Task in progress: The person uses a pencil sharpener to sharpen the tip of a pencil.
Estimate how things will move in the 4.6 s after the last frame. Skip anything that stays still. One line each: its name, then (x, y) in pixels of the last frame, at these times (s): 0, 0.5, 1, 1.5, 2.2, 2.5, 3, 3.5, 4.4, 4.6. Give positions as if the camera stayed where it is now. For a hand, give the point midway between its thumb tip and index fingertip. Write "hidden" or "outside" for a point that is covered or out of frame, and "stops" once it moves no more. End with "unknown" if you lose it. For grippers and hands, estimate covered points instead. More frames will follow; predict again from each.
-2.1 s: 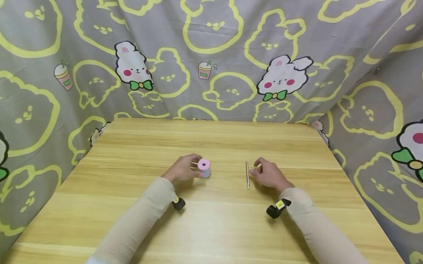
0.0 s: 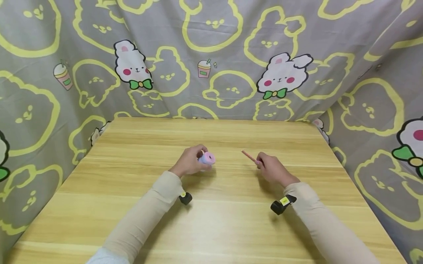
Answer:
pink and blue pencil sharpener: (207, 158) (210, 155) (212, 153) (216, 152) (221, 153) (221, 153) (221, 153) (222, 155) (226, 155) (226, 155)
red striped pencil: (253, 159) (251, 155) (246, 154) (240, 153) stops
left hand: (210, 162) (213, 157) (216, 155) (222, 155) (228, 156) (228, 155) (228, 156) (230, 157) (234, 157) (234, 157)
right hand: (258, 164) (256, 157) (250, 155) (245, 155) stops

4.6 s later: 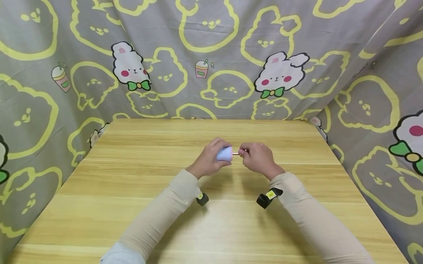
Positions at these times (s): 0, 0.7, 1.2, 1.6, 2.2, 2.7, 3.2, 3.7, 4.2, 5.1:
pink and blue pencil sharpener: (224, 154) (223, 152) (223, 152) (223, 152) (222, 150) (223, 152) (221, 150) (222, 153) (220, 151) (220, 147)
left hand: (232, 156) (230, 153) (231, 153) (230, 153) (229, 151) (230, 153) (228, 152) (230, 154) (227, 152) (227, 148)
right hand: (241, 155) (241, 150) (241, 148) (241, 149) (240, 150) (238, 150) (237, 149) (237, 150) (236, 153) (235, 144)

